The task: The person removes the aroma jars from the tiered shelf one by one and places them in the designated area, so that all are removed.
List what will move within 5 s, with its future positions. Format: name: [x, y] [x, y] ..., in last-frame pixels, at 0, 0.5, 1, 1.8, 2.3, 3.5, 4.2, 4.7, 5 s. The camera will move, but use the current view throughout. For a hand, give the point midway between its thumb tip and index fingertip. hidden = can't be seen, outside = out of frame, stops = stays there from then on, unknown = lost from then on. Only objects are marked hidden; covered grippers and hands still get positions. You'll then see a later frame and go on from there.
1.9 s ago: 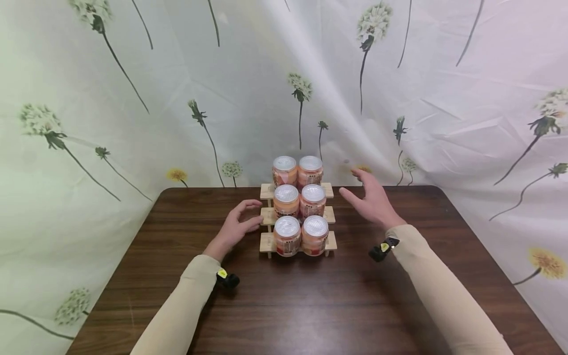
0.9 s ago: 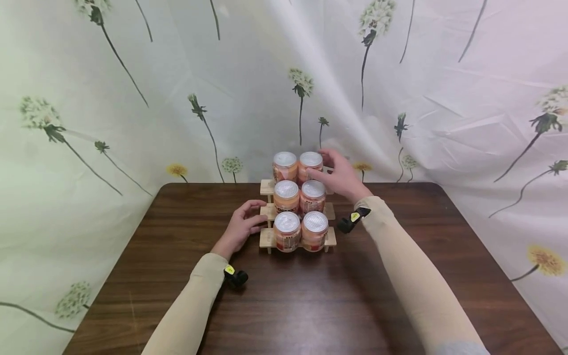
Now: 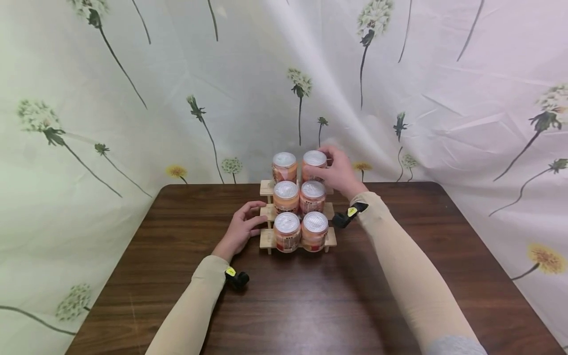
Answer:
orange can with silver lid: [314, 165] [343, 166] [357, 182] [348, 204] stops
right hand: [299, 161] [329, 156] [344, 173] [335, 196] [335, 198] [336, 170] [297, 162] [278, 161] [273, 161]

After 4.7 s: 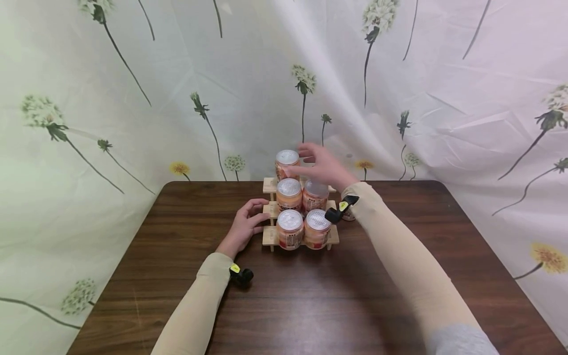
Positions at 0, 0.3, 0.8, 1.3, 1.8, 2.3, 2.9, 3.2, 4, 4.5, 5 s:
orange can with silver lid: [288, 165] [287, 165] [287, 165] [289, 165] [302, 158] [332, 154] [360, 163] [376, 170] [381, 197] [376, 205] [377, 204]
right hand: [280, 159] [276, 158] [272, 160] [274, 161] [288, 149] [317, 143] [348, 151] [363, 157] [369, 185] [364, 193] [367, 183]

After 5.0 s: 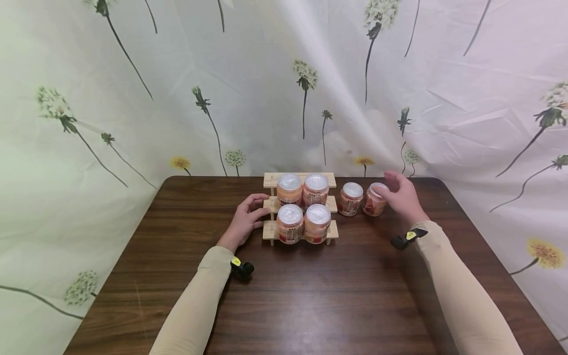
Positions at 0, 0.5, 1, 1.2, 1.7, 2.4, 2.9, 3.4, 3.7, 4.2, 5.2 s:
orange can with silver lid: [316, 190] [316, 190] [315, 189] [316, 189] [317, 189] [329, 186] [348, 180] [360, 188] [362, 196] [358, 209] [355, 222]
right hand: [366, 180] [326, 175] [304, 183] [301, 185] [300, 184] [314, 177] [335, 170] [347, 177] [349, 186] [346, 200] [341, 215]

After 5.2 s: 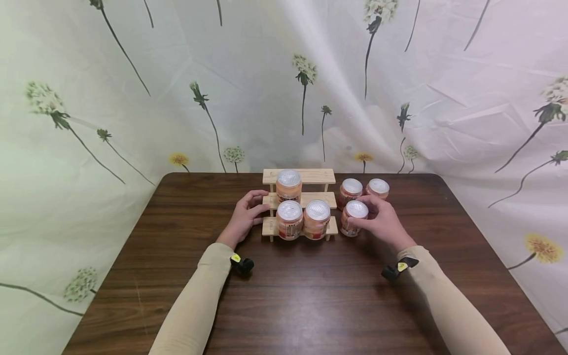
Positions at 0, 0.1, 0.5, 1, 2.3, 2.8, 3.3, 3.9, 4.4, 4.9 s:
right hand: [340, 211] [341, 210] [341, 209] [342, 208] [307, 179] [285, 180] [275, 181] [273, 182] [277, 183] [283, 178]

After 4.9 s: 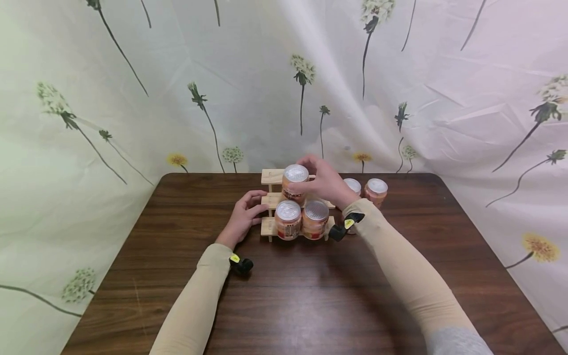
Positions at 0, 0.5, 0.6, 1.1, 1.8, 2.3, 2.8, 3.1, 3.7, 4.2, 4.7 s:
orange can with silver lid: [296, 182] [298, 182] [300, 181] [308, 178] [330, 177] [348, 182] [366, 187] [377, 189] [391, 194] [388, 204] [383, 212]
right hand: [281, 177] [284, 175] [286, 174] [294, 168] [314, 167] [333, 171] [352, 176] [364, 180] [379, 185] [376, 196] [372, 203]

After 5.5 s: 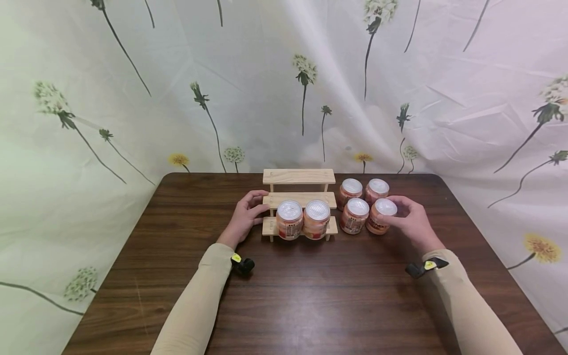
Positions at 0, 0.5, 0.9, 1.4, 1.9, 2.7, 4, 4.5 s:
orange can with silver lid: [317, 220] [317, 220] [317, 220] [317, 220] [317, 220] [317, 220] [319, 220] [331, 218]
right hand: [369, 208] [370, 207] [370, 207] [377, 193] [353, 192] [307, 211] [304, 213] [317, 210]

